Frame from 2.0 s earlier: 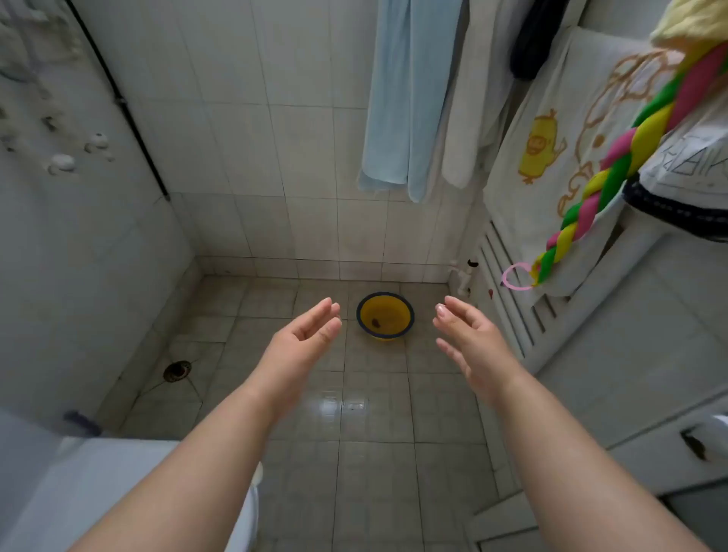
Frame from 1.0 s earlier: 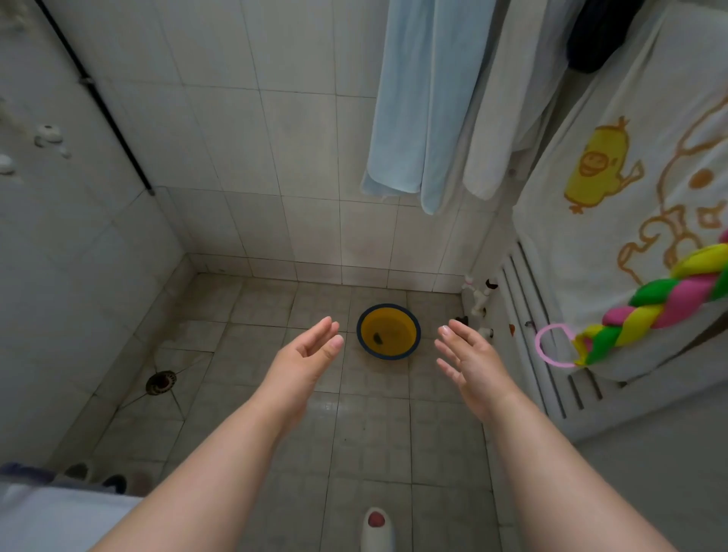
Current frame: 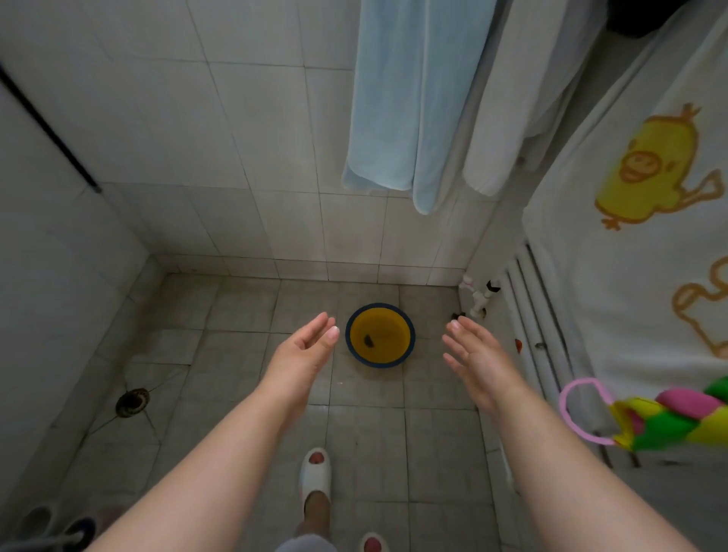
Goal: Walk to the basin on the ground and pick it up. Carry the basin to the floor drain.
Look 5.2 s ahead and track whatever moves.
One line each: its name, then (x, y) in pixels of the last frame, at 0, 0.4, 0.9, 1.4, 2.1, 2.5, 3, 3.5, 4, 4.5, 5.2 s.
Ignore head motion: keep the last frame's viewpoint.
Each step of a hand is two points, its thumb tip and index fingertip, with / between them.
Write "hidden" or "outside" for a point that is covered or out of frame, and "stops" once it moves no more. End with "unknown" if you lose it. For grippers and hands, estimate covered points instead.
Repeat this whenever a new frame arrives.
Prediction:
yellow basin with blue rim: (380, 335) (380, 335) (380, 335) (380, 335) (380, 335) (380, 335) (380, 335) (380, 340) (380, 338) (383, 322) (378, 273)
left hand: (339, 324)/(327, 307) (322, 268)/(316, 260) (338, 259)/(330, 261) (361, 267)/(351, 269) (351, 303)/(345, 305) (358, 316)/(352, 317) (353, 327)/(340, 325) (353, 325)/(346, 328) (350, 322)/(347, 328) (350, 305)/(346, 312) (329, 245)/(328, 257)
right hand: (448, 324)/(456, 315) (424, 282)/(435, 281) (427, 266)/(435, 270) (427, 268)/(432, 273) (407, 306)/(413, 312) (403, 319)/(409, 324) (406, 331)/(417, 327) (412, 329)/(410, 337) (414, 328)/(412, 334) (420, 309)/(417, 317) (425, 249)/(419, 261)

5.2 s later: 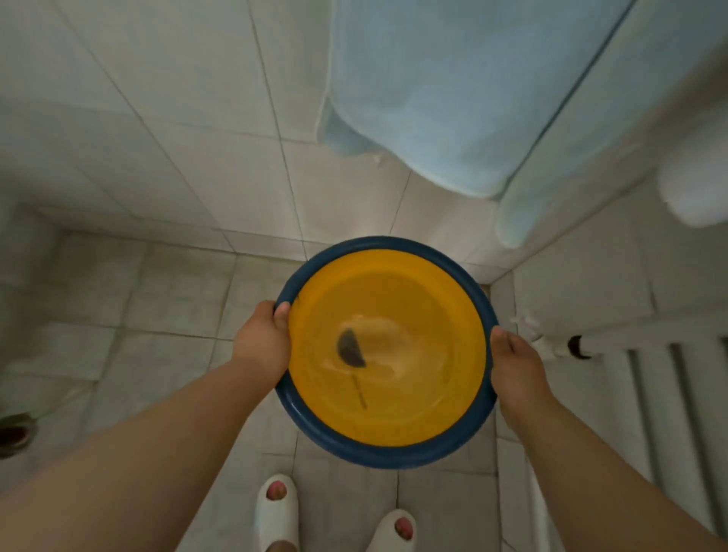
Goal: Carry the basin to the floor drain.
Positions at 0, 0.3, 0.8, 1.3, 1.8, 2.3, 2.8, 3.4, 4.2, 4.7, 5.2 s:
yellow basin with blue rim: (387, 351) (352, 364) (245, 394) (69, 381) outside outside outside hidden outside outside outside
left hand: (283, 296)/(283, 309) (214, 293)/(222, 309) outside/(43, 330) outside unknown
right hand: (497, 321)/(476, 338) (490, 323)/(464, 348) (467, 306)/(428, 354) (393, 201)/(367, 269) (155, 129)/(191, 259) outside unknown

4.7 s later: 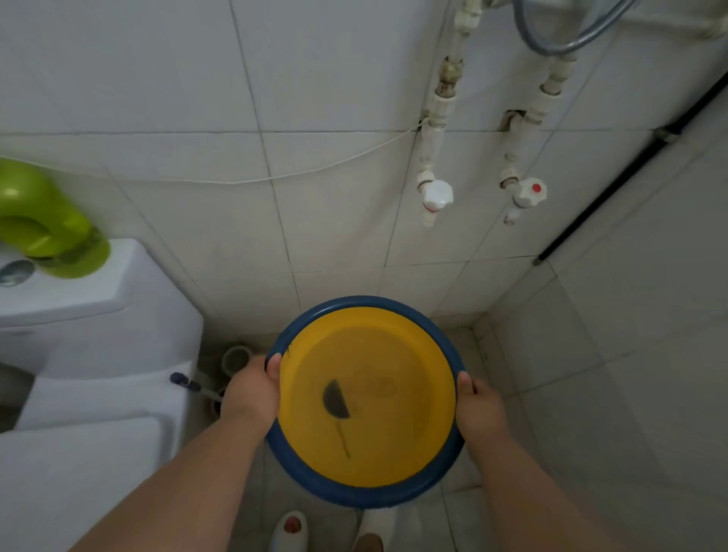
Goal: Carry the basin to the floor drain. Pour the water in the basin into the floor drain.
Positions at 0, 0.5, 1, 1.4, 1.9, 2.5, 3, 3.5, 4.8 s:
yellow basin with blue rim: (366, 401) (374, 383) (364, 398) (351, 397) (341, 393) stops
left hand: (275, 349)/(273, 369) (290, 350)/(289, 368) (301, 367)/(305, 376) (299, 372)/(299, 380) (299, 372)/(299, 379) (304, 381)/(309, 384) stops
right hand: (464, 369)/(449, 392) (451, 346)/(441, 366) (427, 374)/(420, 394) (403, 379)/(396, 395) (384, 377)/(375, 386) (380, 379)/(374, 383) (379, 379)/(374, 382) (380, 378)/(376, 380) (377, 372)/(372, 375)

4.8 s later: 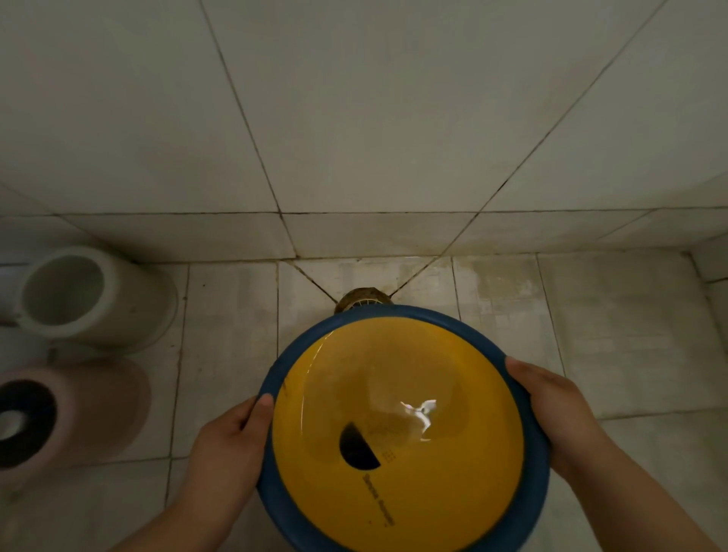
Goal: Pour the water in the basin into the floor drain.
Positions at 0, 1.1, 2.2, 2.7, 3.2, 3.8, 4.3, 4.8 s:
yellow basin with blue rim: (400, 436) (408, 437) (411, 441) (417, 448) (420, 445) (414, 438) (414, 435) (418, 433)
left hand: (269, 383)/(284, 396) (276, 388)/(291, 392) (278, 390)/(293, 408) (287, 393)/(304, 414) (289, 390)/(304, 410) (284, 388)/(302, 406) (284, 387)/(305, 410) (286, 385)/(310, 411)
right hand: (505, 359)/(489, 367) (512, 362)/(494, 370) (513, 363)/(498, 371) (522, 368)/(508, 377) (528, 365)/(511, 370) (521, 359)/(505, 359) (521, 354)/(502, 353) (524, 350)/(506, 349)

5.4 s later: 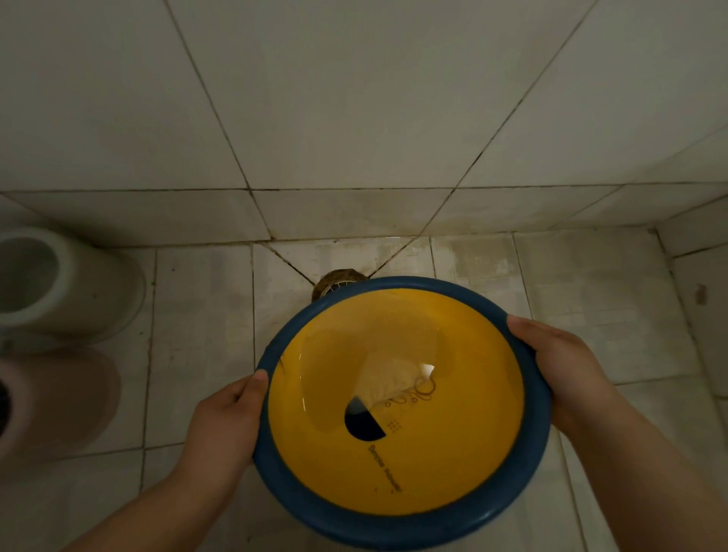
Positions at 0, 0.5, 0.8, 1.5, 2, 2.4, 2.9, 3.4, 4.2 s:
yellow basin with blue rim: (399, 409) (400, 409) (400, 402) (398, 394) (397, 393) (396, 392) (396, 387) (397, 383) (402, 383)
right hand: (505, 319)/(489, 320) (505, 318)/(491, 323) (503, 314)/(486, 317) (500, 302)/(484, 306) (496, 299)/(480, 303) (495, 301)/(479, 303) (492, 299)/(475, 300) (490, 295)/(476, 297) (499, 290)/(484, 294)

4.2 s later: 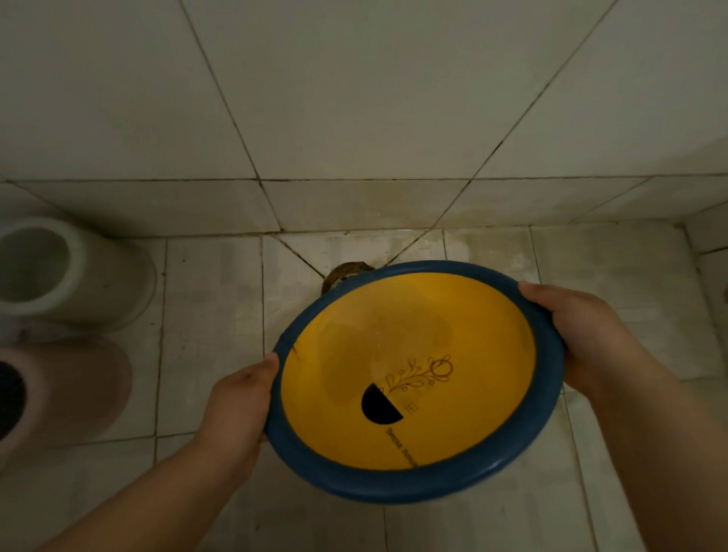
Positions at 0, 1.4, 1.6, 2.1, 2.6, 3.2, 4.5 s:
yellow basin with blue rim: (413, 380) (412, 380) (411, 379) (410, 375) (403, 371) (401, 368) (409, 366)
right hand: (516, 287)/(500, 290) (522, 279)/(498, 284) (520, 276)/(499, 283) (516, 273)/(497, 280) (506, 268)/(489, 275) (505, 261)/(487, 269) (521, 242)/(538, 276)

